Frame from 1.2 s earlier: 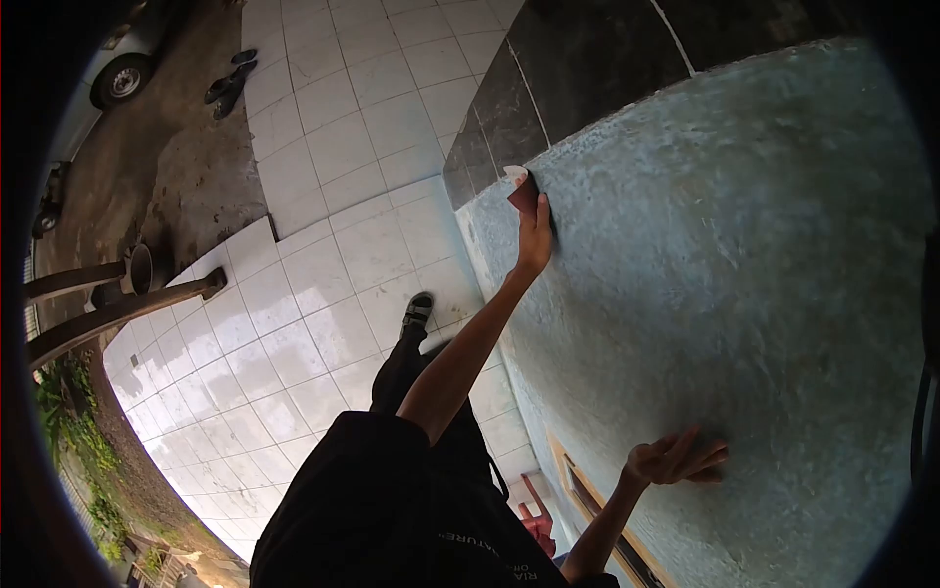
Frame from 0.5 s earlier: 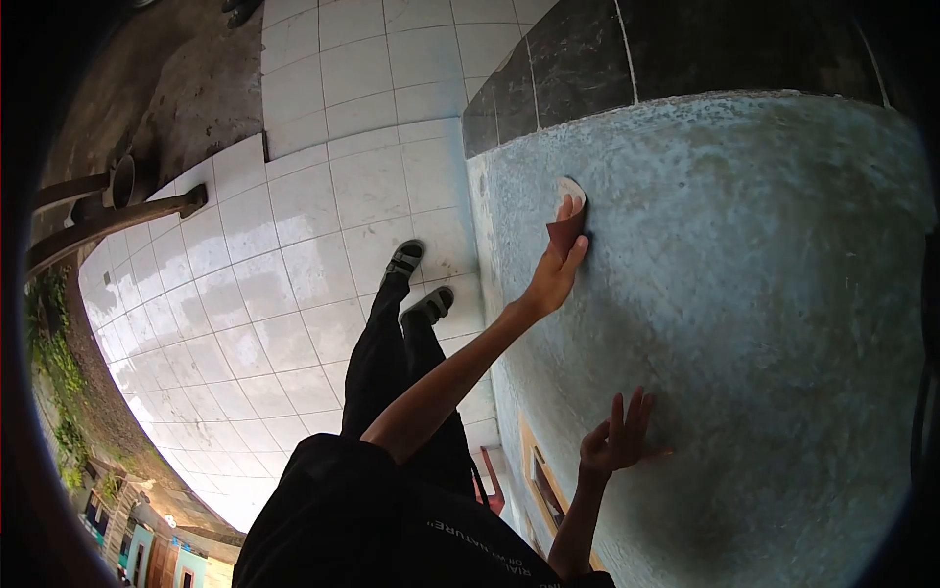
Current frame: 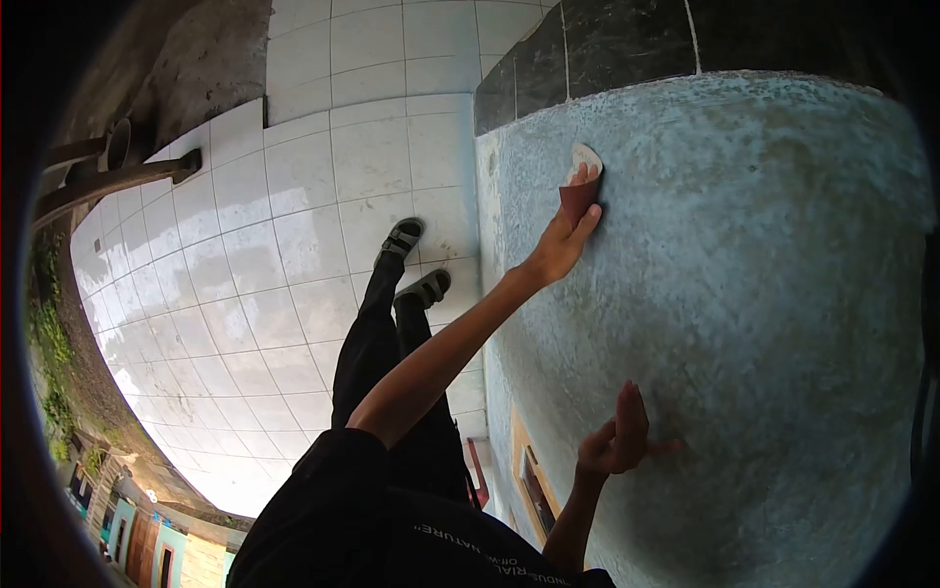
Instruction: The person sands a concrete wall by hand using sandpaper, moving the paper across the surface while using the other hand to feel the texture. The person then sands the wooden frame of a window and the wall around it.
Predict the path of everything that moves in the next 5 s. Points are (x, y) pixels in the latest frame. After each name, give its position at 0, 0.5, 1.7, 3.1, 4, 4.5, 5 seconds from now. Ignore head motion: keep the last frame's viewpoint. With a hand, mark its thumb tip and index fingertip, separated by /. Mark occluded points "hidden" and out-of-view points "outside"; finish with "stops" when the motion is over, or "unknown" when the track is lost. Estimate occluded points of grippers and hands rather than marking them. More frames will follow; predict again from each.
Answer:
folded reddish-brown sandpaper sheet: (582, 181) (577, 234) (609, 339) (545, 179) (555, 157) (549, 124) (546, 124)
left hand: (598, 207)/(586, 169) (592, 264)/(583, 219) (620, 380)/(623, 337) (564, 197)/(550, 169) (580, 178)/(564, 147) (570, 122)/(553, 118) (562, 120)/(548, 131)
right hand: (622, 414)/(618, 388) (611, 411)/(604, 388) (626, 451)/(627, 429) (583, 400)/(571, 391) (555, 302)/(553, 279) stops

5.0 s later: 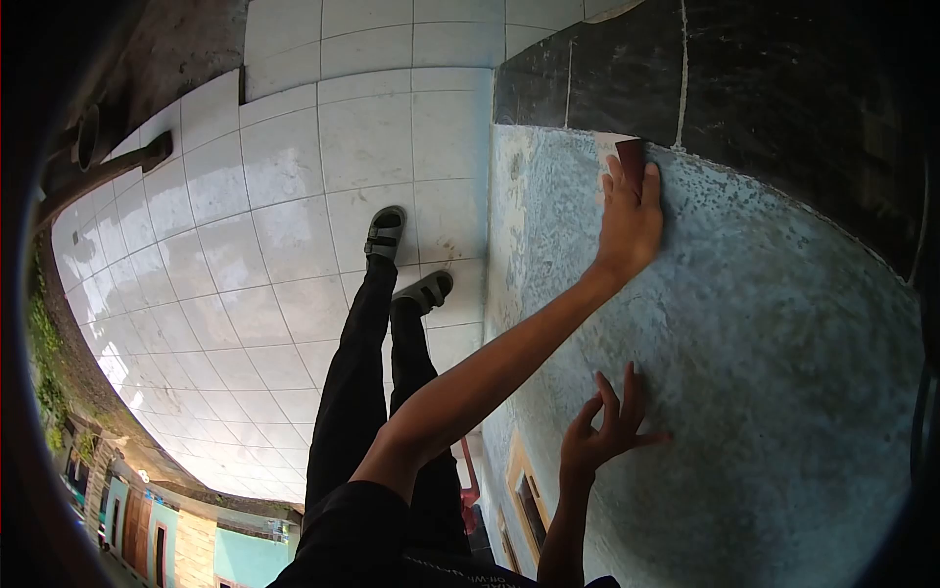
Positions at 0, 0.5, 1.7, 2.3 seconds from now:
folded reddish-brown sandpaper sheet: (621, 159) (622, 160) (588, 147) (625, 170)
left hand: (652, 166)/(616, 163) (645, 164)/(630, 166) (609, 147)/(606, 183) (651, 186)/(630, 178)

